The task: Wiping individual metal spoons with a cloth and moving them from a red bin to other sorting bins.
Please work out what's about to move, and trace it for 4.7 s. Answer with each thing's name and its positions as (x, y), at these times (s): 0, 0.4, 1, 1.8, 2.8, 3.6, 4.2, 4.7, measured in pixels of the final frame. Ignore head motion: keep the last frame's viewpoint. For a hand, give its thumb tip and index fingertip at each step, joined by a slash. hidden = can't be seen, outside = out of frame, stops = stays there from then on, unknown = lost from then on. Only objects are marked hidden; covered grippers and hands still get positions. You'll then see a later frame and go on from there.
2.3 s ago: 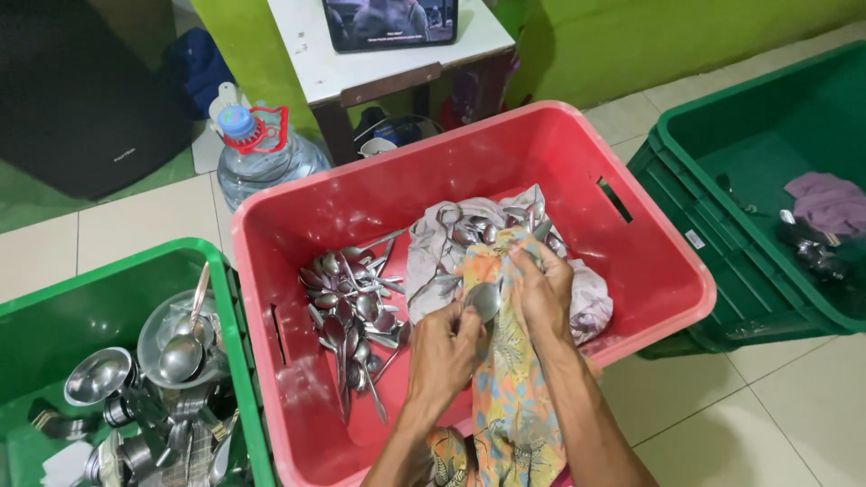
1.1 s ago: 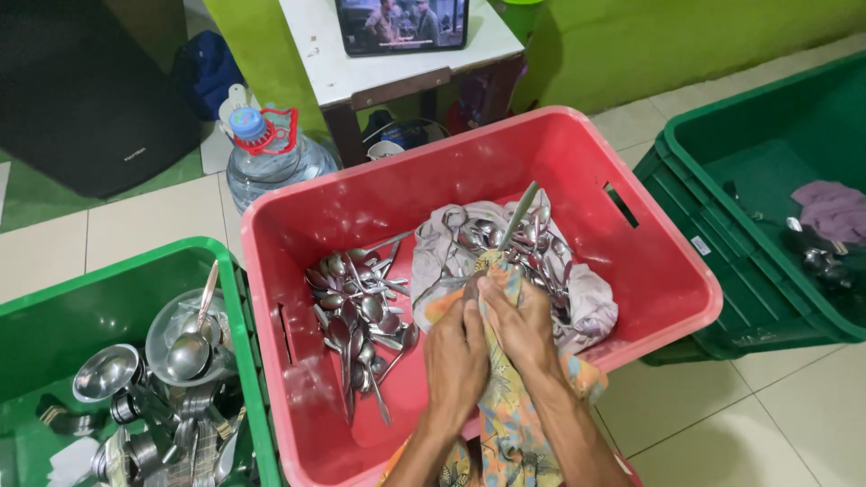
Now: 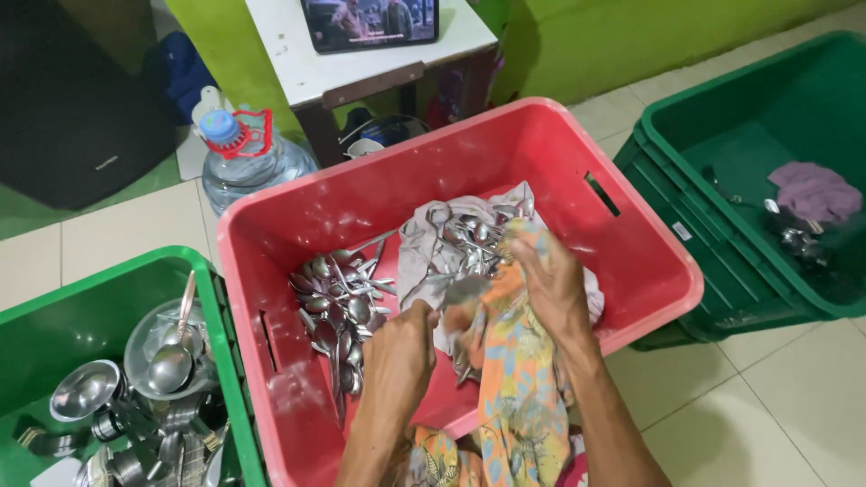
yellow and orange floral cloth: (520, 368) (508, 405) (505, 372) (506, 394) (525, 436) (525, 397) hidden hidden
metal spoon: (471, 285) (461, 292) (443, 280) (458, 270) (324, 282) hidden hidden hidden
left hand: (435, 319)/(427, 325) (446, 310)/(457, 322) (431, 311)/(436, 305) (447, 299)/(434, 277) (334, 278)/(300, 269) (508, 305)/(524, 313) (538, 322)/(536, 315) (517, 211)/(519, 204)
right hand: (513, 255)/(513, 250) (464, 283)/(464, 269) (505, 261)/(503, 254) (476, 289)/(461, 300) (449, 424)/(448, 421) (410, 405)/(393, 394) unknown

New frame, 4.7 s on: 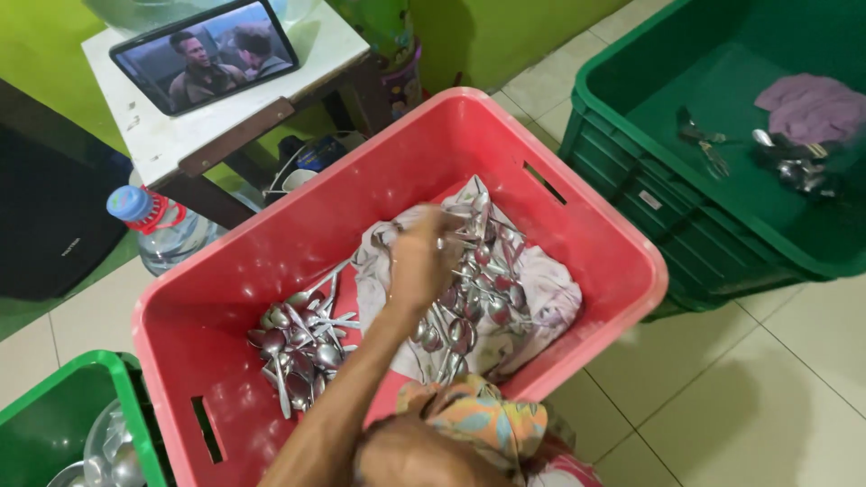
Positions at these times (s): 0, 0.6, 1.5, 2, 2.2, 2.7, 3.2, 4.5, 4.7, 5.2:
yellow and orange floral cloth: hidden (453, 418) (456, 444) (458, 417) (466, 432) (461, 446) (452, 448) (497, 415) (469, 479) (477, 477)
metal spoon: (453, 237) (382, 295) (391, 331) (406, 314) (419, 316) (427, 315) (416, 347) (504, 273) (412, 329) (365, 352)
left hand: (451, 241)/(451, 234) (345, 349)/(342, 354) (359, 376)/(364, 350) (362, 372)/(353, 344) (405, 384)/(397, 350) (403, 383)/(396, 351) (382, 393)/(397, 394) (467, 432)/(478, 445) (355, 371)/(413, 395) (330, 369)/(361, 386)

